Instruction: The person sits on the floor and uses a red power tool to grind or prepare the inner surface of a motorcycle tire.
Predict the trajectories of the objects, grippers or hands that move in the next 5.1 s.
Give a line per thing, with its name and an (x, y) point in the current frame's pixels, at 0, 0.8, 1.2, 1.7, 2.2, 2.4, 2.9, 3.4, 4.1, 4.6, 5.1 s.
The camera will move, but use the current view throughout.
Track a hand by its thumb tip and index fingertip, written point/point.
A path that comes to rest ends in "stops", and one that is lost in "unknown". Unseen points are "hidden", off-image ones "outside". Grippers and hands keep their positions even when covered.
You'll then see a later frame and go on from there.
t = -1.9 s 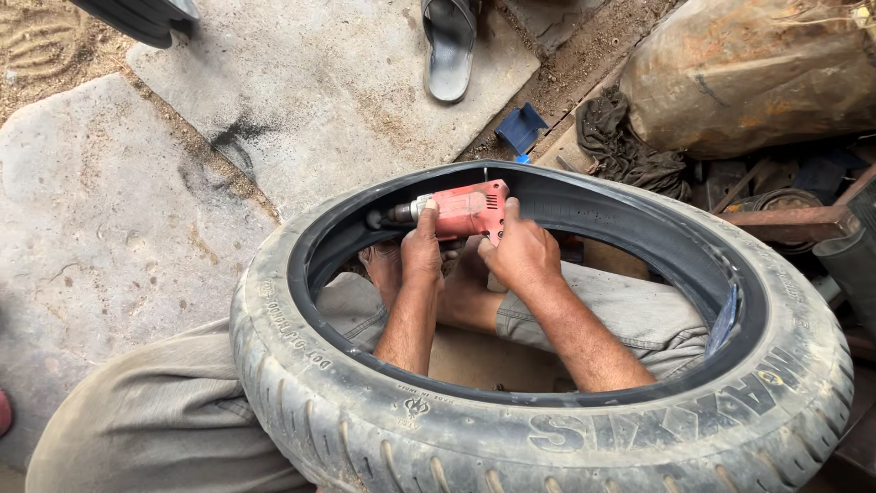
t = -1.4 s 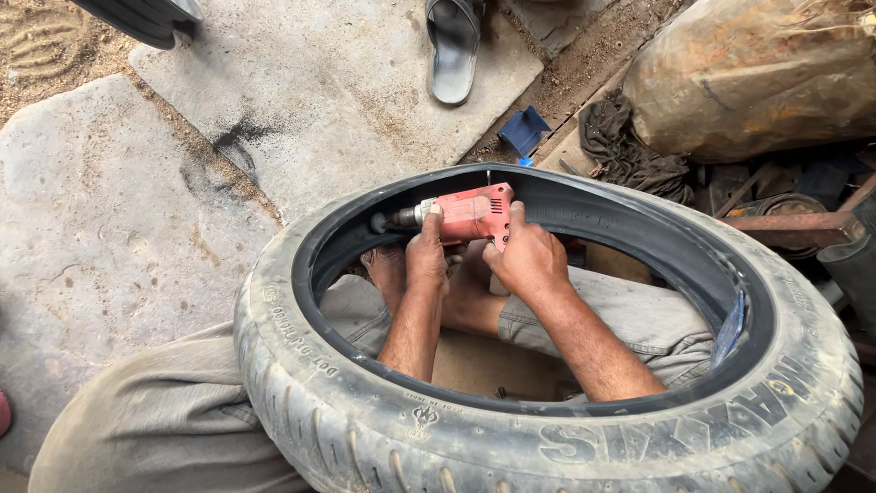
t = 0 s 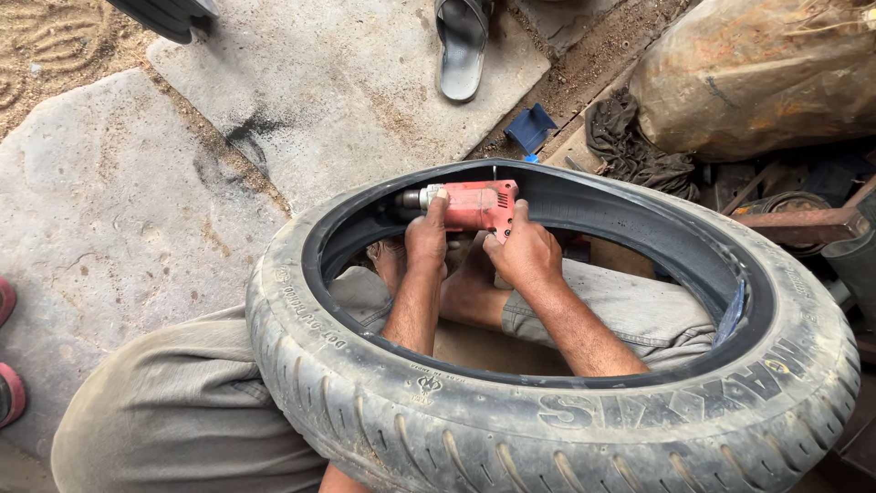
red power drill: (471, 205) (473, 206) (473, 207) (472, 206) (474, 200) (479, 203) (477, 203) (475, 203) (491, 206) (485, 203) (481, 209)
left hand: (442, 194)/(452, 213) (444, 191)/(451, 211) (445, 194)/(453, 215) (445, 193)/(450, 211) (447, 188)/(455, 209) (453, 190)/(462, 209) (449, 194)/(462, 214) (446, 193)/(458, 214) (462, 199)/(476, 218) (455, 199)/(471, 215) (451, 201)/(465, 219)
right hand: (488, 241)/(526, 200) (485, 241)/(523, 205) (489, 241)/(521, 210) (488, 240)/(521, 209) (491, 234)/(524, 202) (497, 236)/(529, 205) (498, 238)/(533, 197) (493, 237)/(526, 201) (512, 237)/(540, 205) (508, 237)/(536, 202) (503, 243)/(534, 202)

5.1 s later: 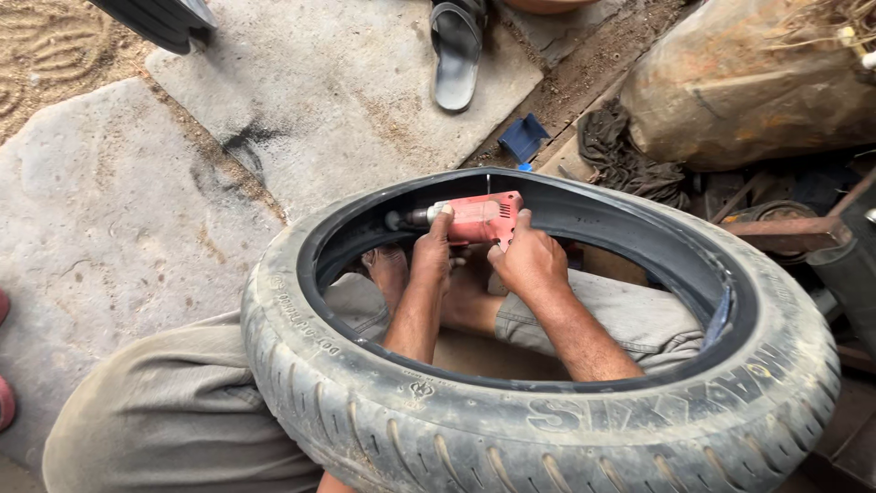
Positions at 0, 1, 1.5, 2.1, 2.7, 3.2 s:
red power drill: (478, 218) (473, 210) (490, 215) (478, 216) (484, 221) (484, 235)
right hand: (499, 252)/(530, 211) (492, 247)/(525, 208) (509, 249)/(543, 208) (495, 253)/(533, 207) (486, 264)/(541, 211) (495, 289)/(532, 247)

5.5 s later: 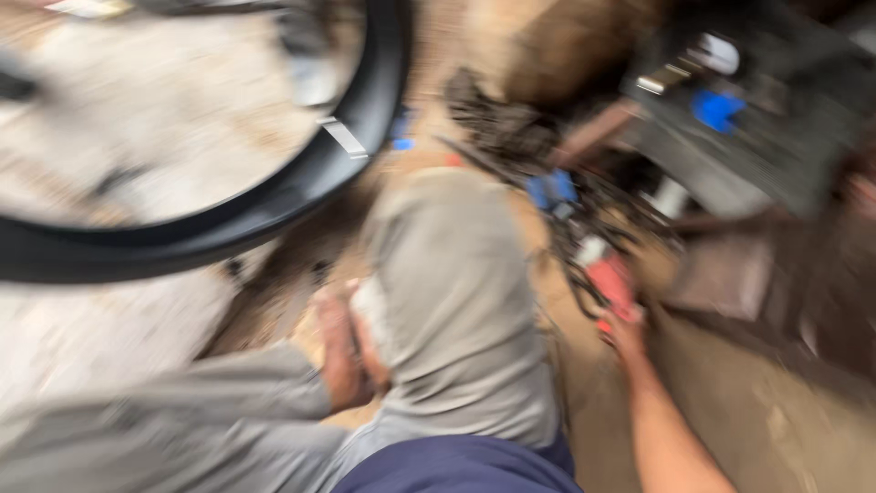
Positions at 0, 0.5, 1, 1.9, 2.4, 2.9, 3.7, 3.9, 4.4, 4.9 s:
black motorcycle tire: hidden (82, 109) (97, 130) (161, 192) (49, 141) (235, 213) outside outside outside outside
right hand: (594, 306)/(618, 301) outside outside outside outside (384, 30)/(376, 60) outside outside outside outside

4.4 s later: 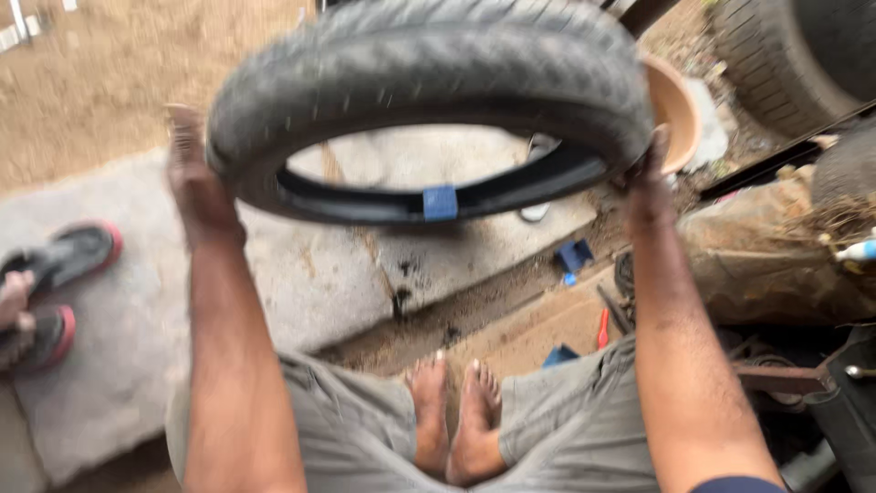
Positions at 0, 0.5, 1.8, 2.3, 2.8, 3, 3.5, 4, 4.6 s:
black motorcycle tire: (431, 93) (444, 109) (496, 175) (496, 185) (508, 175) (501, 151) (597, 234) (538, 211) (511, 186)
red-handled paintbrush: (604, 331) (604, 331) (604, 331) (604, 331) (607, 353) (593, 355) (736, 197) (822, 339) (490, 263)
left hand: (159, 124)/(180, 103) (233, 174)/(234, 192) (335, 215)/(279, 152) (385, 267)/(336, 133) (408, 223)/(367, 133) (403, 212)/(355, 128) (499, 323)/(439, 283) (412, 250)/(325, 135) (437, 228)/(361, 155)
right hand: (670, 137)/(632, 134) (649, 148)/(613, 140) (789, 206)/(724, 165) (701, 233)/(680, 226) (599, 348)/(613, 351) (593, 346)/(605, 346) (688, 214)/(673, 190) (744, 297)/(761, 221) (481, 263)/(489, 264)

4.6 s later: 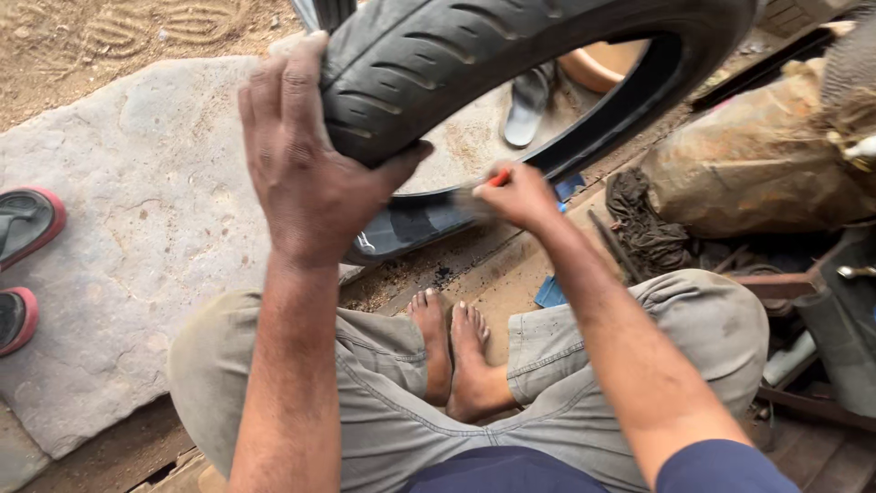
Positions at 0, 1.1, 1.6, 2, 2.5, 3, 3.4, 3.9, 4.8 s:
black motorcycle tire: (513, 82) (538, 48) (504, 49) (520, 45) (572, 44) (584, 50) (576, 73) (552, 101) (462, 143)
red-handled paintbrush: (486, 188) (465, 190) (435, 193) (446, 198) (507, 217) (568, 236) (617, 252) (581, 258) (581, 258)
left hand: (425, 146)/(321, 49) (454, 137)/(380, 18) (422, 116)/(351, 0) (431, 124)/(367, 8) (499, 131)/(417, 14) (488, 144)/(413, 19) (472, 149)/(416, 25) (438, 166)/(379, 48) (405, 139)/(327, 31)
right hand: (474, 191)/(482, 192) (431, 188)/(432, 185) (434, 206)/(433, 196) (436, 207)/(438, 206) (462, 188)/(470, 176) (515, 193)/(513, 186) (614, 260)/(614, 247) (763, 282)/(767, 289) (667, 425)/(666, 431)

